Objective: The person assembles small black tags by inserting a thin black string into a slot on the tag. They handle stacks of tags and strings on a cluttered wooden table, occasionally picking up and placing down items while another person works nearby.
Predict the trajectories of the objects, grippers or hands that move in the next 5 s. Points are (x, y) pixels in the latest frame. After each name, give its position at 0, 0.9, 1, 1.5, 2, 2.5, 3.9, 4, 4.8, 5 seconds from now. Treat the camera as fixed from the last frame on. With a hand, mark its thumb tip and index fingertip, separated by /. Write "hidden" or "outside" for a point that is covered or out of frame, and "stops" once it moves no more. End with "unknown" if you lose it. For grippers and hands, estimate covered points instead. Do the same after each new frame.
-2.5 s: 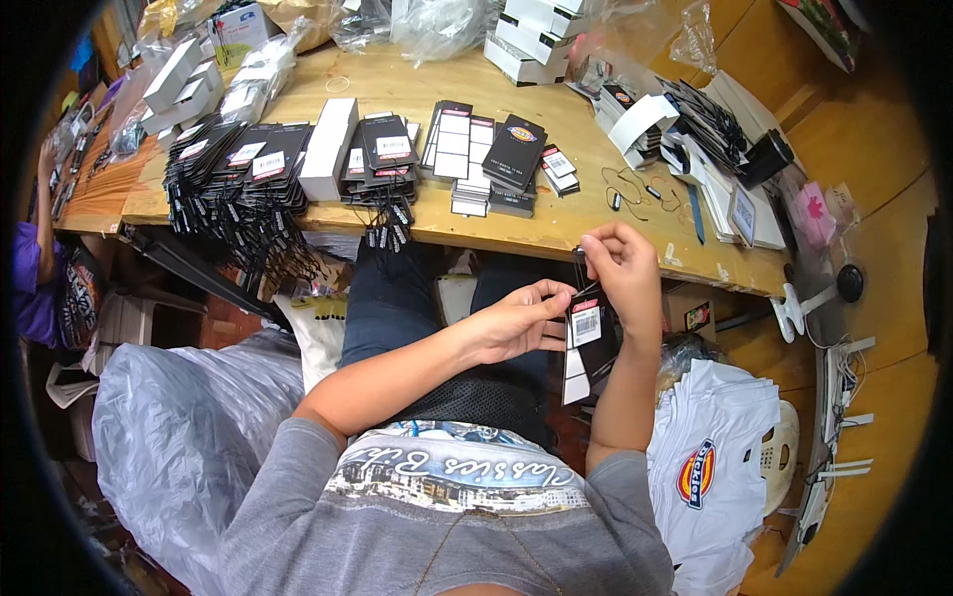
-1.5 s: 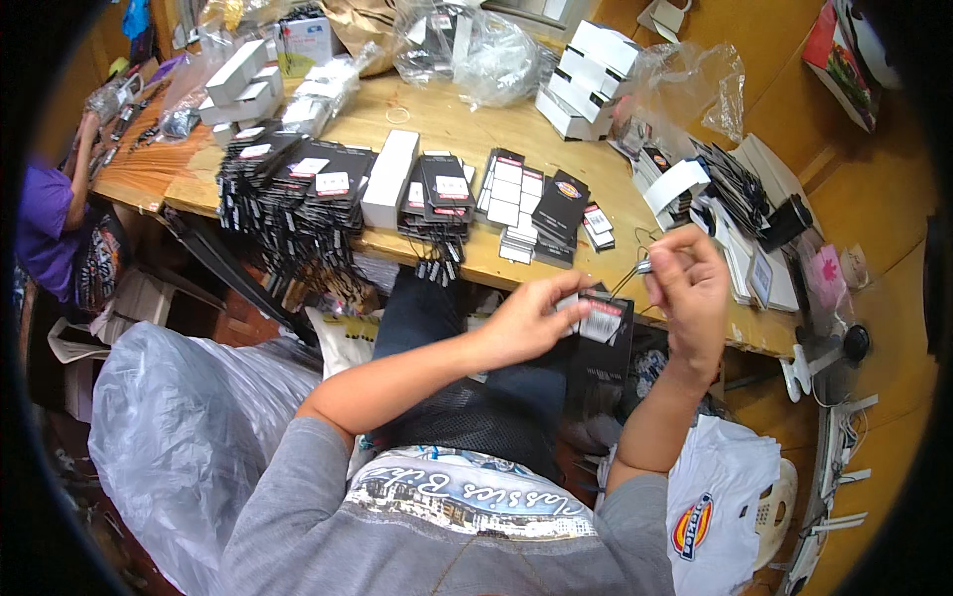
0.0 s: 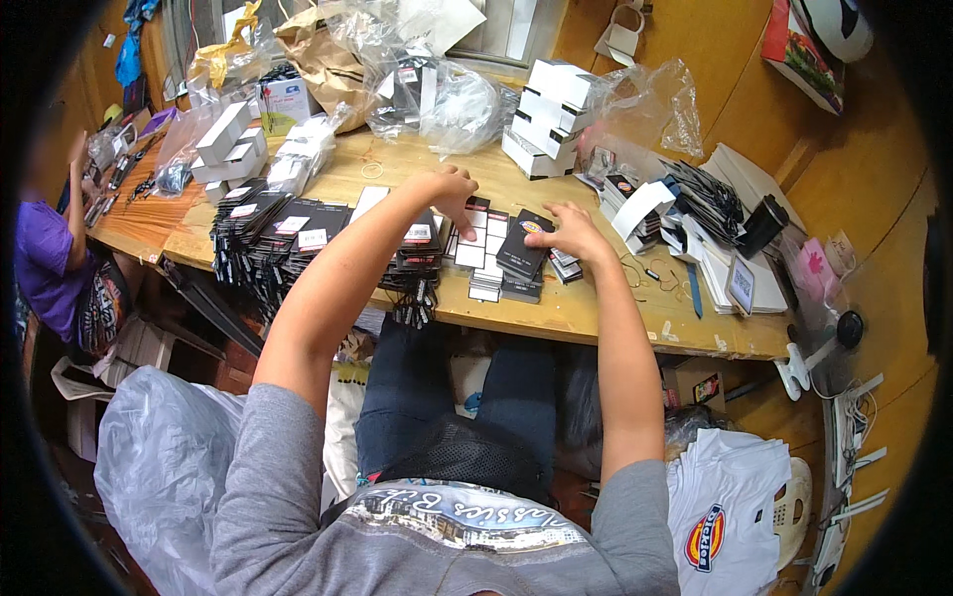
black Dickies logo tag: (524, 243) (538, 240) (537, 239) (544, 232) (539, 205) (543, 224) (504, 307) (501, 310) (548, 353) (541, 356)
white grid-printed tag: (474, 235) (490, 228) (488, 224) (493, 212) (502, 193) (482, 197) (525, 338) (522, 345) hidden hidden
small barcode tag: (564, 259) (564, 259) (564, 259) (564, 259) (564, 259) (564, 259) (508, 288) (505, 294) (561, 348) (544, 359)
thin black string with plastic seal: (652, 274) (652, 274) (652, 274) (652, 274) (652, 274) (652, 274) (652, 274) (656, 274) (623, 280) (580, 319)
left hand: (464, 242)/(472, 187) (482, 226)/(469, 195) (482, 225)/(467, 196) (487, 207)/(485, 176) (511, 163)/(496, 161) (485, 159)/(478, 148) (504, 274)/(491, 255) (499, 276)/(488, 254) (557, 332)/(569, 314) (541, 340)/(543, 330)
right hand: (529, 242)/(548, 205) (541, 244)/(551, 203) (540, 242)/(549, 201) (546, 229)/(556, 195) (552, 187)/(564, 166) (556, 203)/(565, 182) (652, 255)/(649, 252) (675, 266)/(674, 259) (635, 281)/(623, 274) (595, 323)/(588, 310)

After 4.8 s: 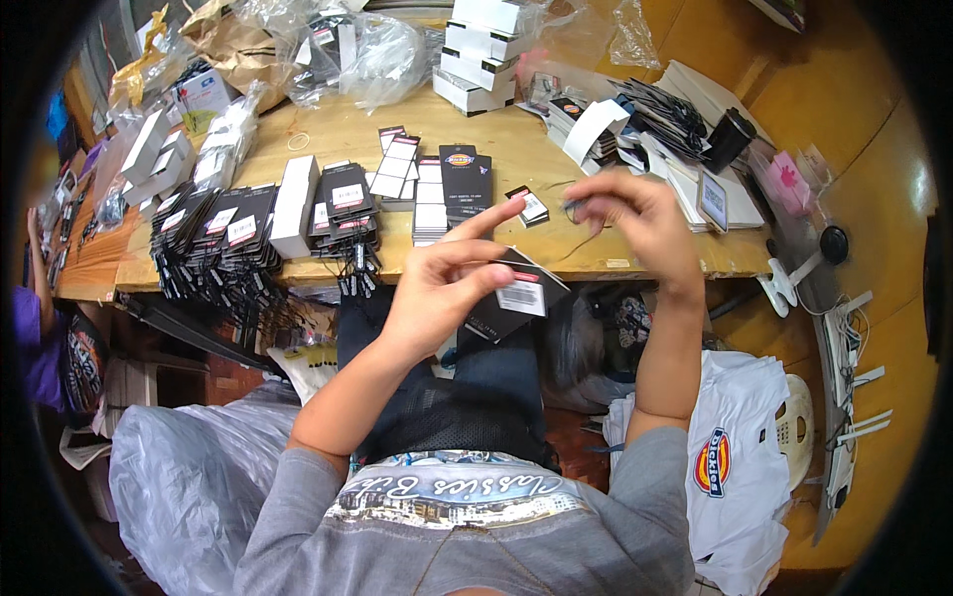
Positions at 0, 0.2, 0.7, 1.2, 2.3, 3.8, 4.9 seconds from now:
black Dickies logo tag: (503, 302) (499, 306) (475, 335) (460, 331) (433, 300) (430, 291) (440, 303)
small barcode tag: (521, 292) (507, 306) (489, 334) (473, 335) (452, 278) (455, 289) (457, 296)
thin black string with plastic seal: (575, 207) (530, 260) (496, 291) (490, 285) (518, 287) (473, 293) (479, 296)
left hand: (509, 277)/(520, 255) (495, 288)/(496, 277) (477, 315)/(483, 307) (459, 317)/(462, 306) (431, 279)/(405, 257) (439, 296)/(420, 277) (443, 307)/(438, 289)
right hand: (591, 206)/(576, 200) (552, 260)/(542, 246) (546, 285)/(537, 276) (623, 241)/(619, 242) (523, 261)/(528, 261) (476, 299)/(476, 286) (474, 301)/(480, 303)

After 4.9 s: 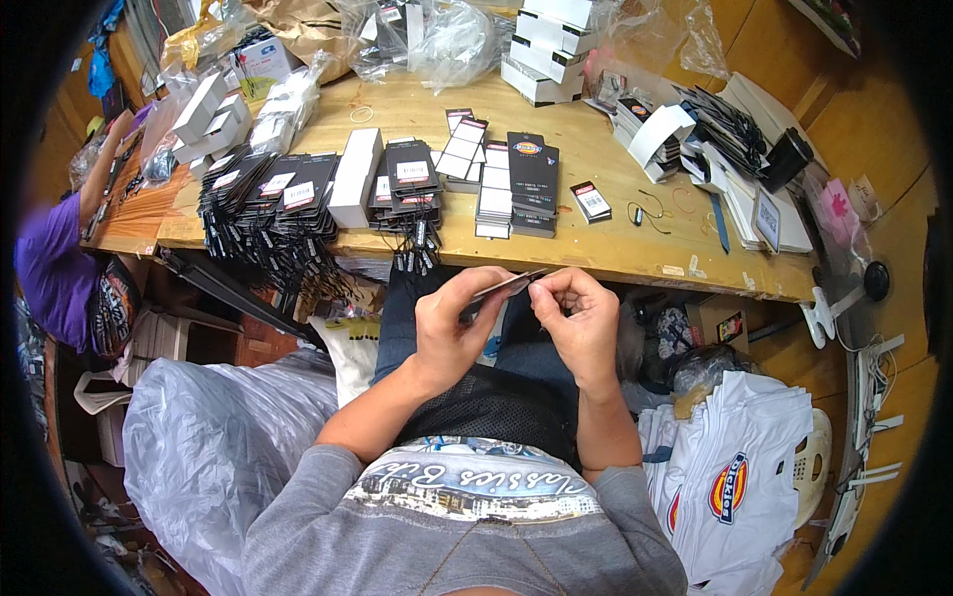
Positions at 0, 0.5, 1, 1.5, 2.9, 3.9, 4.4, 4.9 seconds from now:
black Dickies logo tag: (499, 289) (501, 280) (516, 283) (483, 283) (481, 323) (518, 307) (513, 317) (499, 361)
white grid-printed tag: hidden hidden hidden hidden (460, 340) (512, 302) (500, 333) (488, 363)
small barcode tag: (514, 285) (522, 282) (525, 283) (514, 290) (492, 321) hidden hidden hidden
thin black string with plastic seal: (542, 286) (548, 275) (546, 292) (541, 293) (514, 295) (565, 289) (546, 298) (546, 301)
left hand: (502, 293)/(500, 274) (499, 292)/(506, 268) (476, 299)/(506, 269) (470, 280)/(482, 259) (496, 306)/(499, 295) (487, 282)/(500, 278) (521, 298)/(511, 266) (539, 304)/(526, 276)
right hand: (533, 290)/(538, 294) (538, 278)/(544, 281) (532, 293)/(540, 294) (530, 293)/(541, 291) (505, 313)/(518, 310) (561, 291)/(564, 279) (564, 298)/(559, 289) (557, 301)/(556, 293)

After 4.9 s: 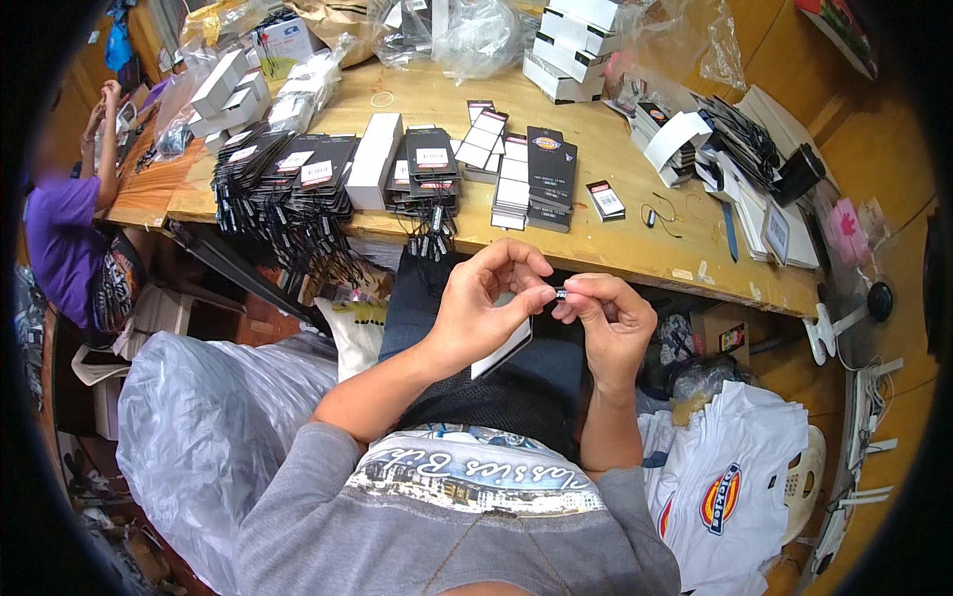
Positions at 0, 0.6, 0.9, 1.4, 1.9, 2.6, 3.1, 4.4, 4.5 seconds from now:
black Dickies logo tag: (509, 350) (603, 346) (601, 341) (564, 226) (437, 155) (421, 155) stops
white grid-printed tag: (497, 352) (591, 386) (591, 386) hidden hidden hidden hidden hidden hidden
small barcode tag: hidden (614, 320) (608, 314) (561, 222) (437, 165) (426, 162) stops
thin black string with plastic seal: (558, 294) (617, 269) (611, 267) (649, 248) (423, 242) hidden hidden hidden hidden
clear plastic bag: (174, 122) (174, 122) (174, 122) (174, 122) (174, 122) (169, 117) (182, 117) (168, 144) (171, 136)
bunch of black strings: (171, 140) (171, 140) (171, 140) (171, 140) (171, 140) (171, 140) (175, 141) (158, 170) (164, 160)
left hand: (552, 296)/(540, 268) (619, 308)/(615, 302) (606, 301)/(611, 302) (565, 215)/(597, 204) (440, 164)/(457, 169) (164, 134)/(162, 132) (180, 160)/(183, 163) (141, 168)/(137, 156) (153, 157)/(151, 143)
right hand: (570, 295)/(569, 286) (631, 251)/(634, 250) (619, 250)/(623, 251) (671, 249)/(679, 236) (431, 259)/(428, 243) (377, 494)/(338, 484) (323, 426)/(310, 425) (273, 456)/(257, 439) (271, 458)/(256, 441)

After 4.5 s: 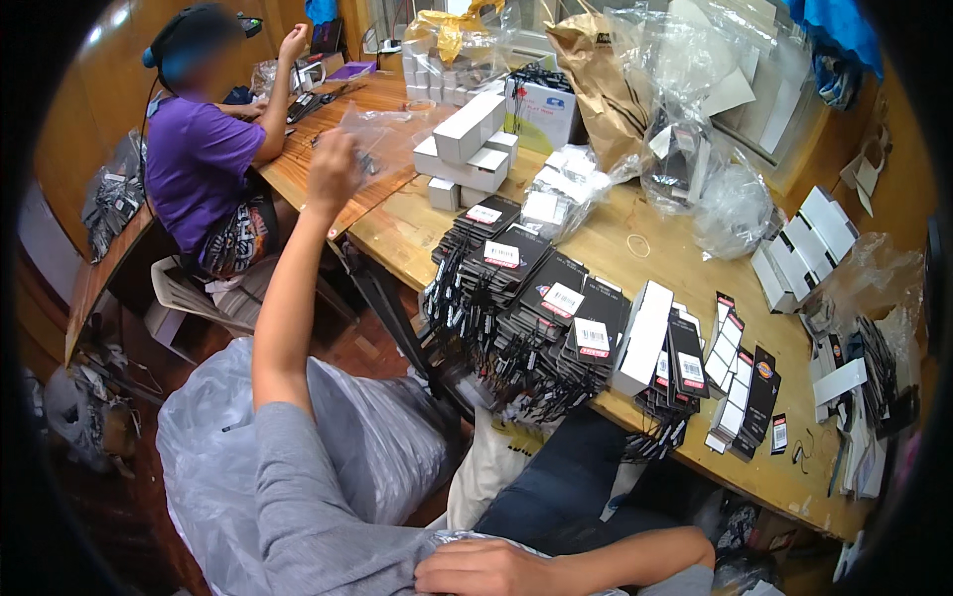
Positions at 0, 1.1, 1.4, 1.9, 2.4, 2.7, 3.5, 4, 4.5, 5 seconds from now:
clear plastic bag: (375, 143) (328, 198) (333, 196) (330, 174) (345, 154) (345, 155) (370, 154) (372, 151) (400, 154) (301, 182)
bunch of black strings: (359, 167) (309, 196) (315, 193) (332, 174) (346, 162) (350, 162) (365, 159) (356, 164) (374, 191) (291, 220)
left hand: (346, 156)/(350, 139) (371, 182)/(371, 187) (361, 187)/(361, 176) (349, 137)/(345, 132) (341, 144)/(339, 142) (328, 140)/(327, 136) (355, 88)/(350, 85) (351, 101)/(349, 97) (373, 96)/(393, 89) (270, 119)/(279, 117)
right hand: outside/(438, 592) (564, 564)/(552, 558) (567, 561)/(555, 557) (575, 556)/(562, 553) (587, 558)/(574, 555) (589, 560)/(577, 557) (588, 565)/(575, 561) (593, 568)/(576, 564) (581, 577)/(561, 571) (603, 560)/(583, 557)

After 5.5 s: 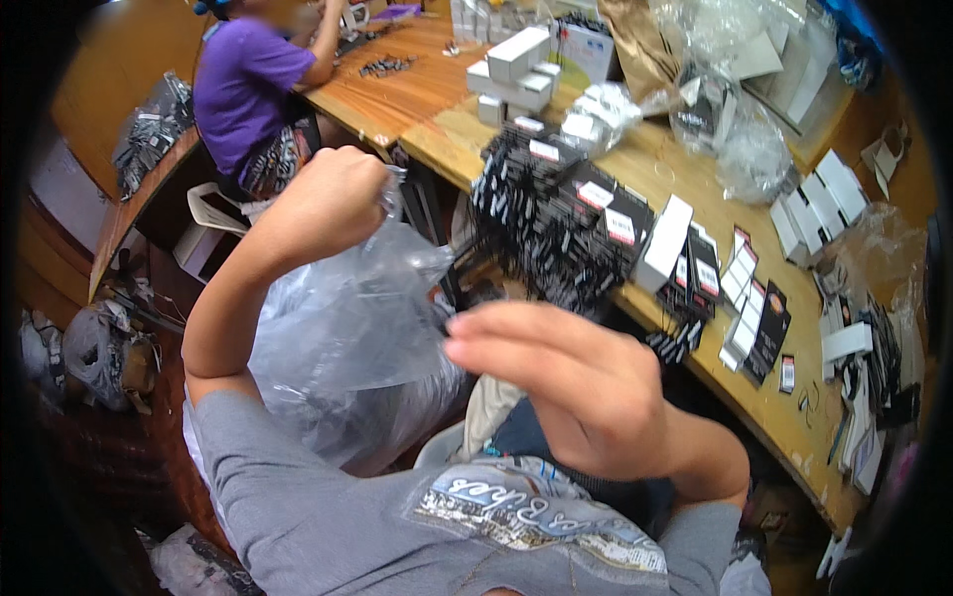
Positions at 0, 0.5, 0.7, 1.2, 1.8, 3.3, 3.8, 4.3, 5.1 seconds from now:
clear plastic bag: (365, 305) (479, 340) (494, 366) (503, 390) (586, 396) (642, 405) (640, 399) (616, 406) (319, 129)
bunch of black strings: (372, 340) (473, 318) (485, 323) (521, 339) (590, 368) hidden hidden (917, 287) (817, 340)
left hand: (354, 203)/(361, 196) (442, 296)/(477, 280) (445, 319)/(497, 293) (437, 344)/(498, 324) (506, 365)/(576, 301) (599, 379)/(643, 319) (597, 383)/(645, 327) (551, 391)/(611, 331) (264, 72)/(289, 18)
right hand: (529, 359)/(478, 345) (511, 372)/(505, 358) (482, 359)/(473, 348) (473, 383)/(471, 382) (627, 339)/(616, 325) unknown

